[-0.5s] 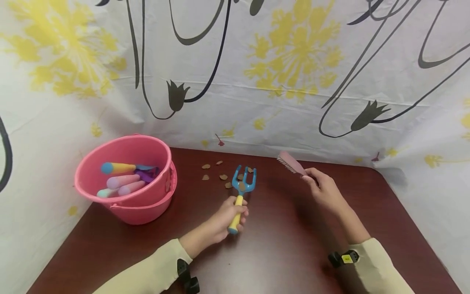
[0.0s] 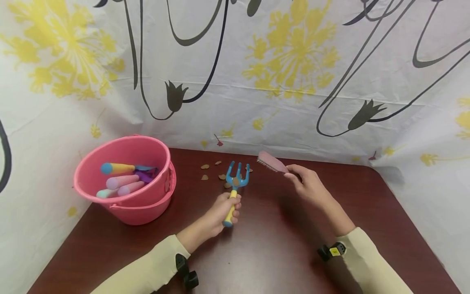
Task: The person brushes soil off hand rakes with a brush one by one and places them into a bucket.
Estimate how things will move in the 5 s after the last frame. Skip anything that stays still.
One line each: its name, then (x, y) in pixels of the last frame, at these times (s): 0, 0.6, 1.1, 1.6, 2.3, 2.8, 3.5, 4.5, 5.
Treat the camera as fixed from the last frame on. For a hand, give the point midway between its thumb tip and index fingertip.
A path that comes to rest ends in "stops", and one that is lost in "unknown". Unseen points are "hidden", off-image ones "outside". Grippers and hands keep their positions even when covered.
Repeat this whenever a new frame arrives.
pink brush: (279, 166) (266, 174) (257, 176) (252, 180) (250, 178) (251, 178) (256, 174) (255, 177) (250, 180)
right hand: (289, 174) (277, 178) (269, 178) (264, 181) (264, 183) (265, 182) (267, 178) (267, 180) (262, 183)

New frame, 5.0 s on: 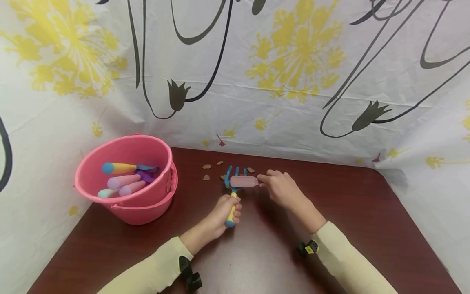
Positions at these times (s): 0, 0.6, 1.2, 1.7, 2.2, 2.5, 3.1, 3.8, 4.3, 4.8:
blue toy hand rake with yellow handle: (234, 194) (235, 194) (235, 193) (234, 193) (230, 186) (226, 180) (220, 181) stops
pink brush: (252, 181) (257, 172) (266, 169) (271, 171) (278, 171) (281, 170) (277, 169) (257, 173) (256, 174) (261, 171)
left hand: (244, 200) (246, 200) (245, 201) (244, 200) (236, 194) (228, 188) (219, 194) stops
right hand: (264, 184) (269, 175) (277, 174) (283, 175) (289, 176) (292, 174) (288, 174) (268, 178) (268, 179) (272, 176)

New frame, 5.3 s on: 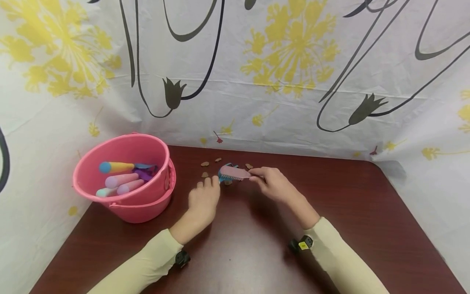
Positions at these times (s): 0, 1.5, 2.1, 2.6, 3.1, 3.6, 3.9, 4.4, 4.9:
blue toy hand rake with yellow handle: (220, 180) (216, 181) (215, 180) (211, 176) (208, 171) (203, 164) (195, 158) (170, 147) (140, 138)
pink brush: (242, 174) (259, 165) (269, 167) (273, 171) (277, 172) (278, 174) (279, 174) stops
left hand: (217, 189) (214, 190) (213, 191) (210, 191) (207, 183) (200, 175) (192, 169) (172, 161) (141, 152)
right hand: (254, 175) (270, 170) (279, 171) (284, 174) (288, 176) (289, 178) (290, 178) stops

